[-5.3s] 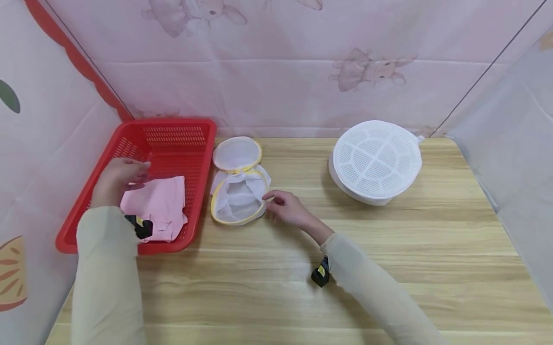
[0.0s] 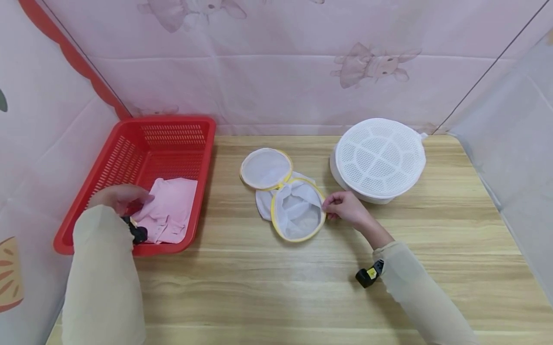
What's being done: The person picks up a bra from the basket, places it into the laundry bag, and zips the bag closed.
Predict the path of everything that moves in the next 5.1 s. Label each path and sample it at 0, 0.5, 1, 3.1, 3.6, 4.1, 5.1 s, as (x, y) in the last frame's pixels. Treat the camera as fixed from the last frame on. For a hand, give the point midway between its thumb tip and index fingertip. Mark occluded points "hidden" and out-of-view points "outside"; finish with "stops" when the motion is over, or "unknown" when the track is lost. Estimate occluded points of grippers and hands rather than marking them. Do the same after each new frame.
pink bra: hidden hidden (167, 209) (159, 201) hidden hidden (230, 134)
right hand: (320, 209) (319, 209) (319, 209) (319, 202) (317, 199) (316, 199) (319, 195)

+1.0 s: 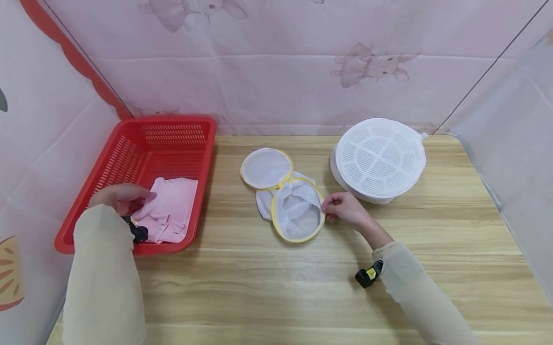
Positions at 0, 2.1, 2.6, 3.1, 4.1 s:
pink bra: (168, 209) (160, 200) hidden hidden (230, 134)
right hand: (319, 209) (319, 202) (317, 199) (316, 199) (319, 195)

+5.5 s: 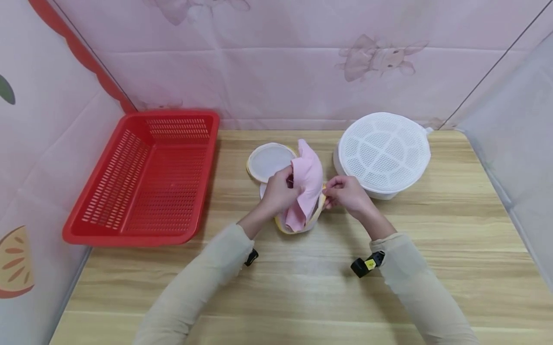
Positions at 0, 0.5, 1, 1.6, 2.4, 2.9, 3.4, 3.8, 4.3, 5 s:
pink bra: (305, 184) (309, 194) (306, 194) (302, 194) (309, 189) (302, 190) (304, 201) (304, 196) (300, 201) (297, 198)
white mesh laundry bag with yellow zipper: (292, 199) (289, 188) (287, 185) (297, 190) (293, 181) (303, 191) (300, 189) (298, 191) (299, 191) (302, 187)
left hand: (298, 182) (297, 207) (286, 211) (286, 201) (287, 209) (291, 195) (284, 208) (285, 200) (298, 187) (308, 184)
right hand: (319, 192) (322, 186) (324, 185) (322, 187) (326, 178) (323, 181) (329, 172) (323, 178) (313, 183) (318, 176)

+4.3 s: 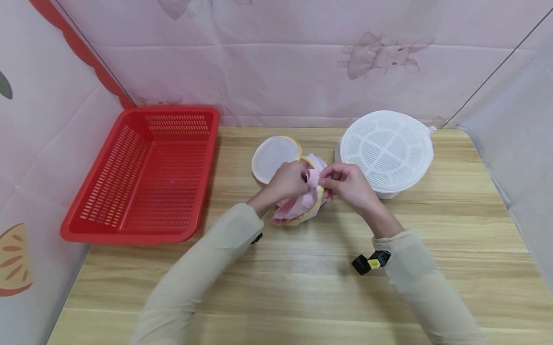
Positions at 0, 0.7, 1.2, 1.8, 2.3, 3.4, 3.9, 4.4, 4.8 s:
pink bra: (301, 199) (298, 197) (311, 182) (312, 182) (303, 181) (291, 186) (293, 183) stops
white mesh laundry bag with yellow zipper: (300, 190) (303, 186) (305, 179) (308, 179) (299, 179) (294, 180) stops
left hand: (299, 186) (309, 183) (277, 192) (279, 193) (266, 170) (264, 177) (259, 177) (262, 184) (266, 182)
right hand: (314, 182) (320, 174) (337, 166) (337, 172) (330, 181) (299, 204) (302, 198) (305, 196) (303, 201)

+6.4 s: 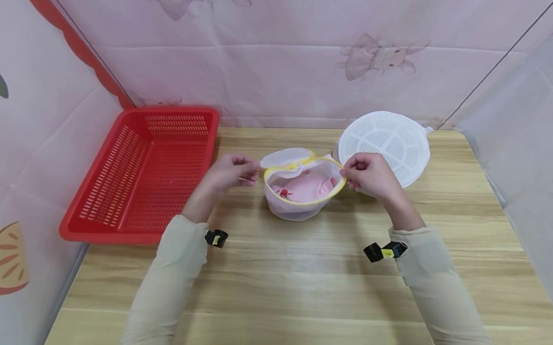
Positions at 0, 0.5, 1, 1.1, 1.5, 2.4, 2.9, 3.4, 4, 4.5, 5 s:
left hand: (254, 166) (254, 171) (262, 169) (263, 169) (264, 171) (255, 150) (255, 134) (256, 145) (261, 164) (269, 168) (275, 171)

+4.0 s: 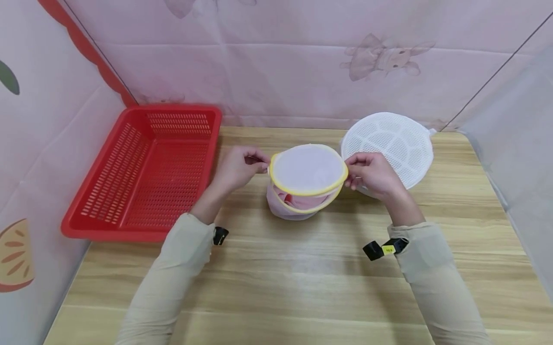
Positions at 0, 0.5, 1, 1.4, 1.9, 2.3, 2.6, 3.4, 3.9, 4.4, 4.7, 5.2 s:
white mesh laundry bag with yellow zipper: (305, 182) (307, 186) (312, 185) (312, 183) (308, 181) (305, 188) (304, 201) (304, 209) (303, 212) (304, 210) (309, 207) (305, 202)
left hand: (265, 164) (272, 167) (278, 171) (279, 170) (273, 159) (276, 161) (283, 169) (298, 165) (306, 172) (294, 167) (287, 166) (277, 161)
right hand: (338, 167) (340, 171) (342, 172) (341, 172) (341, 171) (339, 165) (330, 167) (321, 179) (319, 179) (323, 177) (329, 175) (335, 181)

